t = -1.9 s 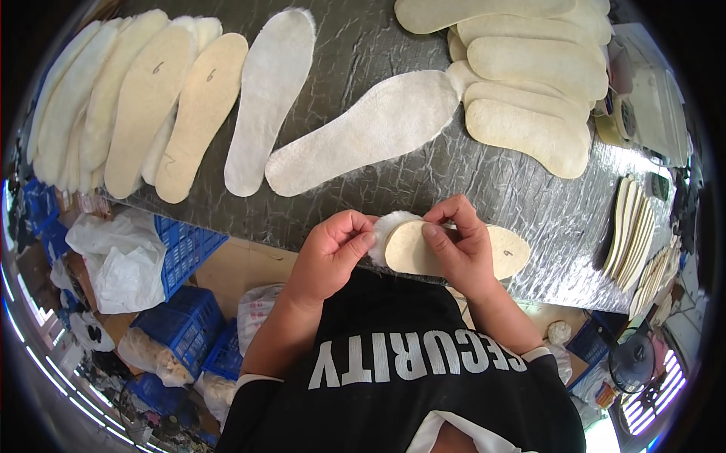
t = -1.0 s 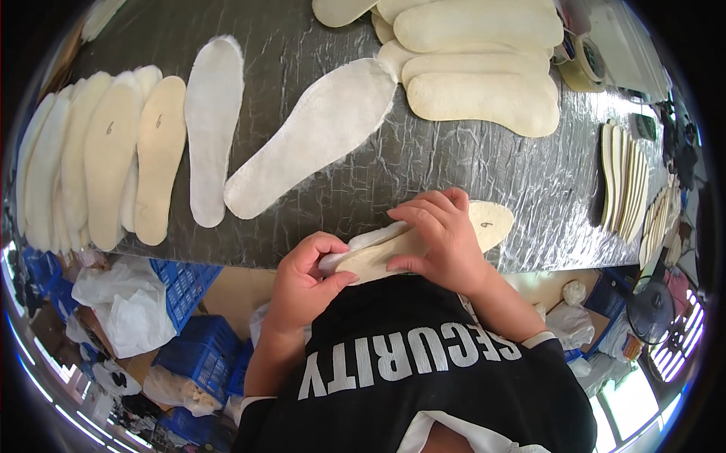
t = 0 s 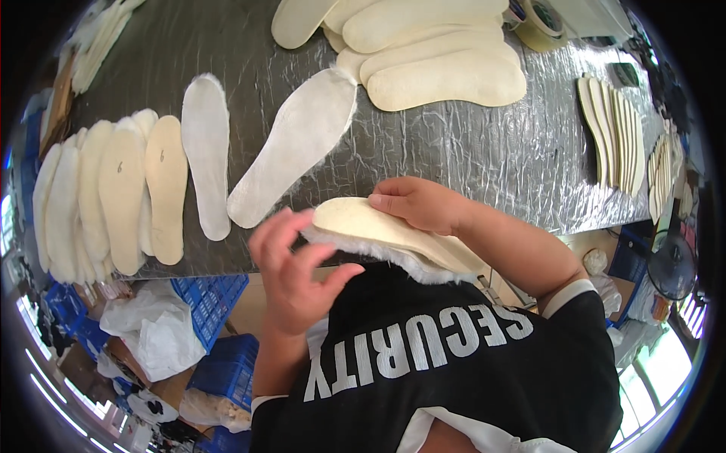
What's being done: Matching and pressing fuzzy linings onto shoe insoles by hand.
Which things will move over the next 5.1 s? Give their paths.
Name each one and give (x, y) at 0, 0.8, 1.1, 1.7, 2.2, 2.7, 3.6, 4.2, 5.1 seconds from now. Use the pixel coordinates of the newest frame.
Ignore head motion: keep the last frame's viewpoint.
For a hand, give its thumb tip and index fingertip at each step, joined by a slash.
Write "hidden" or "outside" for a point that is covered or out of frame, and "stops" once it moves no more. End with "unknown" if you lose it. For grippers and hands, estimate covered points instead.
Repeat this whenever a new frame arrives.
cream insole with fuzzy white lining: (391, 236) (398, 263) (402, 270) (377, 265) (372, 266) (376, 251) (398, 200) (194, 160) (93, 197)
fuzzy white lining: (208, 154) (208, 154) (208, 154) (208, 154) (208, 154) (208, 154) (208, 154) (208, 154) (195, 191)
left hand: (351, 264)/(323, 239) (391, 271)/(380, 271) (392, 268)/(381, 270) (359, 262)/(353, 268) (378, 281)/(363, 269) (363, 272)/(371, 262) (393, 230)/(376, 174) (188, 243)/(134, 217) (186, 185)/(175, 160)
right hand: (368, 203)/(370, 209) (351, 244)/(352, 256) (359, 261)/(358, 266) (398, 290)/(398, 259) (405, 279)/(403, 264) (412, 269)/(402, 253) (385, 243)/(392, 176) outside (304, 197)/(292, 182)

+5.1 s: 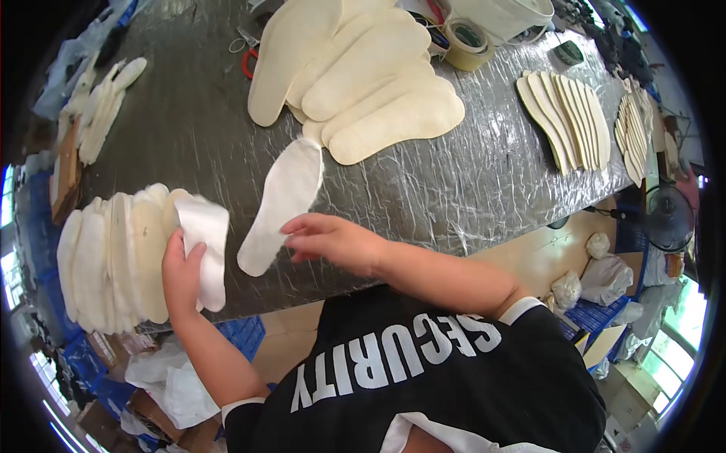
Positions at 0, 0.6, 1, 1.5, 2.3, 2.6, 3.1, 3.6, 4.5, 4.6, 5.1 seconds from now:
fuzzy white lining: (206, 249) (376, 236) (371, 238) (368, 243) (368, 243) (368, 243) (368, 243) (368, 243) (368, 243) (389, 209) (390, 214)
cream felt insole: (289, 51) (289, 51) (289, 51) (286, 49) outside (401, 67) outside (390, 184) (431, 271) (427, 248) (411, 227)
cream felt insole: hidden hidden hidden (286, 58) outside (406, 110) (390, 114) (381, 108) stops
left hand: (199, 245)/(187, 225) (347, 259)/(344, 231) (290, 201)/(285, 189) (251, 103)/(253, 90) (213, 70)/(223, 50) (334, 107)/(338, 96) outside (293, 238)/(284, 193) (372, 337)/(351, 270) (372, 323)/(341, 247) (362, 287)/(341, 231)
right hand: (292, 244)/(282, 233) (427, 209)/(430, 199) (427, 223)/(430, 212) (399, 200)/(401, 177) (285, 114)/(295, 89) (349, 110)/(350, 105) (357, 145)/(363, 146) (460, 154)/(394, 148) (432, 259)/(424, 229) (442, 239)/(434, 206) (433, 235)/(419, 212)

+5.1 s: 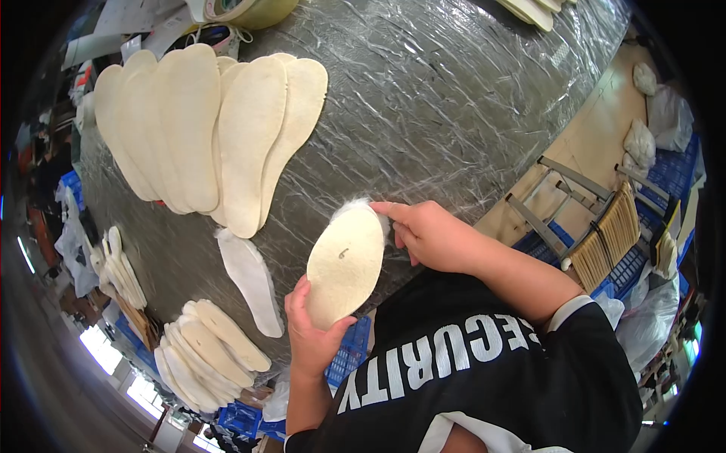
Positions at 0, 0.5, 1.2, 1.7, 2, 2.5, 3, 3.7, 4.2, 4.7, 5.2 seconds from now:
fuzzy white lining: (363, 213) (365, 214) (368, 214) (371, 213) (371, 210) (322, 260) (321, 263) (318, 274) (297, 295) (295, 292) (291, 296)
cream felt insole: (344, 267) (342, 267) (344, 264) (346, 261) (347, 261) (339, 275) (339, 274) (335, 263) (311, 291) stops
left hand: (355, 320)/(304, 283) (351, 317)/(303, 278) (355, 312)/(311, 272) (357, 310)/(315, 269) (358, 309)/(318, 268) (348, 317)/(305, 278) (312, 300)/(303, 297) (313, 295)/(303, 284) (304, 308)/(308, 300) (308, 312)/(309, 309) (299, 318)/(301, 313)
right hand: (402, 233)/(376, 210) (405, 231)/(373, 209) (401, 231)/(374, 212) (385, 234)/(384, 219) (385, 234)/(396, 221) (392, 281)/(322, 248) (390, 285)/(334, 231) (335, 310)/(292, 289) (319, 318)/(301, 313) (307, 301)/(301, 292) (309, 296)/(303, 287)

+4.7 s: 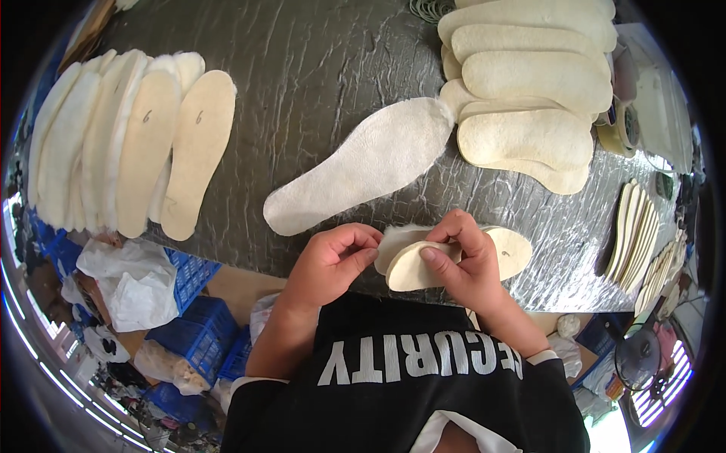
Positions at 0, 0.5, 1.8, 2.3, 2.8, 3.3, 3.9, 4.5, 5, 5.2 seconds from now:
fuzzy white lining: (420, 238) (424, 240) (427, 250) (433, 263) (440, 309) (437, 334) (438, 338) (429, 299) stops
cream felt insole: (454, 258) (456, 260) (443, 260) (432, 257) (443, 292) (439, 319) (437, 325) (428, 280) stops
left hand: (372, 254)/(376, 252) (387, 260)/(392, 256) (368, 274)/(361, 270) (348, 248)/(354, 204) (419, 292)/(421, 266) (435, 338)/(444, 296) (442, 354)/(451, 320) (413, 295)/(418, 268) (413, 287)/(421, 270) (410, 286)/(416, 273)
right hand: (419, 256)/(430, 246) (426, 255)/(437, 245) (418, 268)/(426, 238) (421, 229)/(421, 236) (399, 243)/(382, 257) (381, 279)/(378, 288) (378, 270)/(370, 284) (431, 313)/(431, 274) (427, 290)/(431, 274) (425, 290)/(429, 281)

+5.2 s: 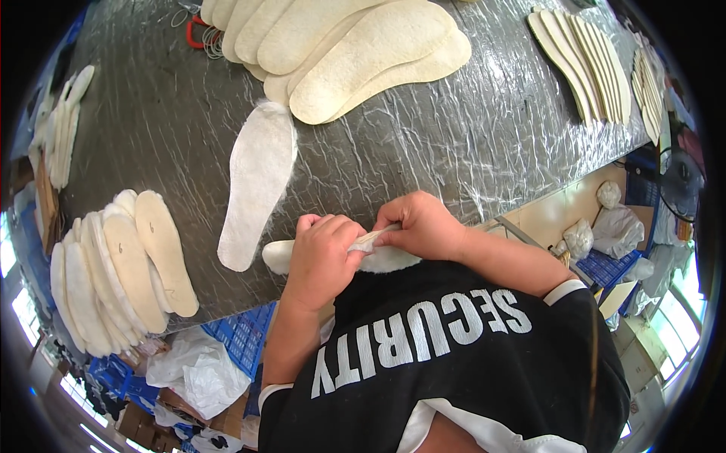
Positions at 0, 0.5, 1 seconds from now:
fuzzy white lining: (374, 254) (355, 212) (321, 229)
cream felt insole: (370, 237) (355, 209) (320, 225)
left hand: (361, 252)/(358, 238) (364, 250)/(335, 202) (325, 257)/(299, 217)
right hand: (377, 248)/(380, 237) (371, 265)/(358, 217) (407, 232)/(397, 170)

